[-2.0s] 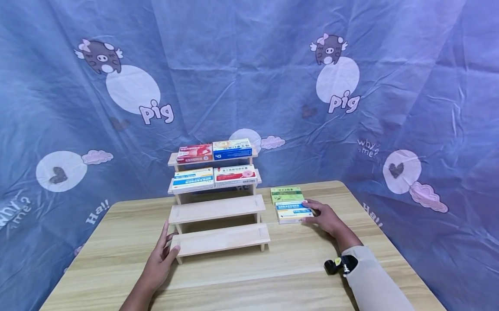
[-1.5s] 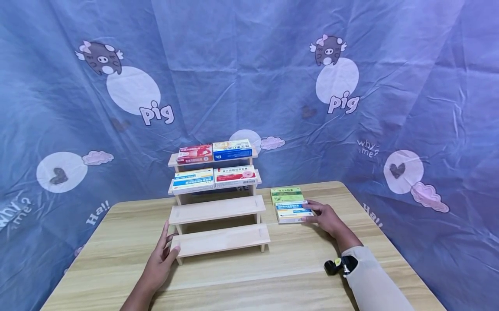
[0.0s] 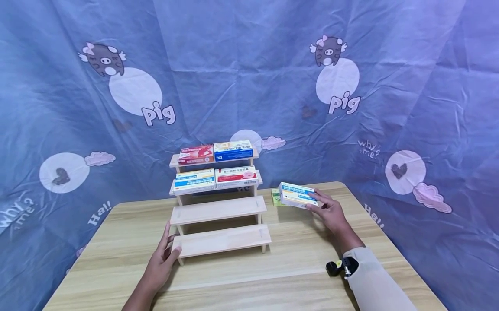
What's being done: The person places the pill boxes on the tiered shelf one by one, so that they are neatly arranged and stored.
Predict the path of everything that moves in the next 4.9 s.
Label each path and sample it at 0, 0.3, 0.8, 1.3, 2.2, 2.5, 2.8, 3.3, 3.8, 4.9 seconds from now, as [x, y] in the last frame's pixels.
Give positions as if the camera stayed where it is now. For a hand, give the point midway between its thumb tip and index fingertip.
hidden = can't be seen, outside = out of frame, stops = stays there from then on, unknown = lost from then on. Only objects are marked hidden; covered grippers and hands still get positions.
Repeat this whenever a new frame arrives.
white, blue and yellow pill box: [298, 195] [300, 193] [299, 189] [301, 185] [287, 183] [281, 185] [276, 186] [263, 194] [238, 210] [202, 212]
right hand: [315, 201] [316, 198] [316, 195] [317, 192] [304, 191] [298, 193] [295, 195] [281, 202] [254, 215] [214, 214]

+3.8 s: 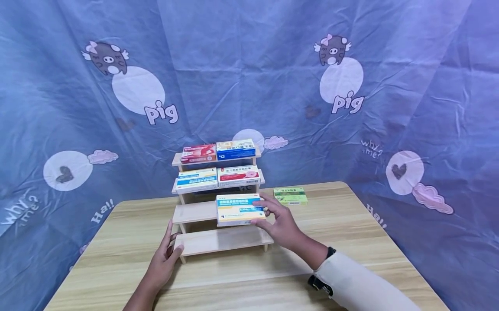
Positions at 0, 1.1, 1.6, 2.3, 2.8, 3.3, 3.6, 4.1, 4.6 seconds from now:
white, blue and yellow pill box: [240, 209] [205, 211] [200, 210] stops
right hand: [256, 214] [216, 214] [211, 212] [207, 211] [207, 212] [209, 211] [213, 212] [227, 212] [245, 208]

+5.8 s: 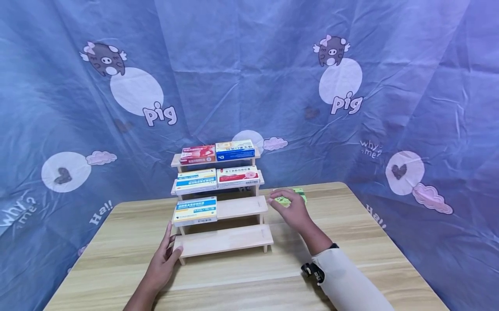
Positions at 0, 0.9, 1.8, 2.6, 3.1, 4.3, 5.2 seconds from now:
right hand: [274, 201] [291, 196] [303, 192] [306, 197] [308, 199] [303, 197] [303, 198]

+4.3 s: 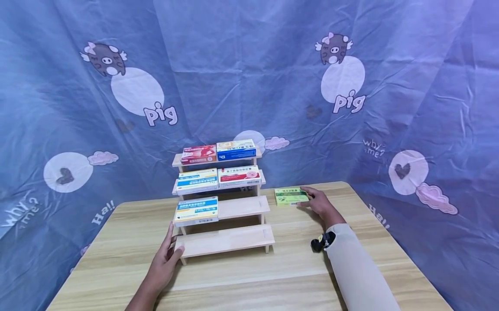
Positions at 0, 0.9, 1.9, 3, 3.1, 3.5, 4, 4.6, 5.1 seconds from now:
green pill box: [292, 195] [292, 196] [293, 198] [296, 202] [295, 202] [288, 202] [268, 205] [251, 204] [247, 204]
right hand: [305, 197] [304, 198] [307, 200] [312, 205] [311, 205] [305, 206] [285, 207] [267, 205] [262, 205]

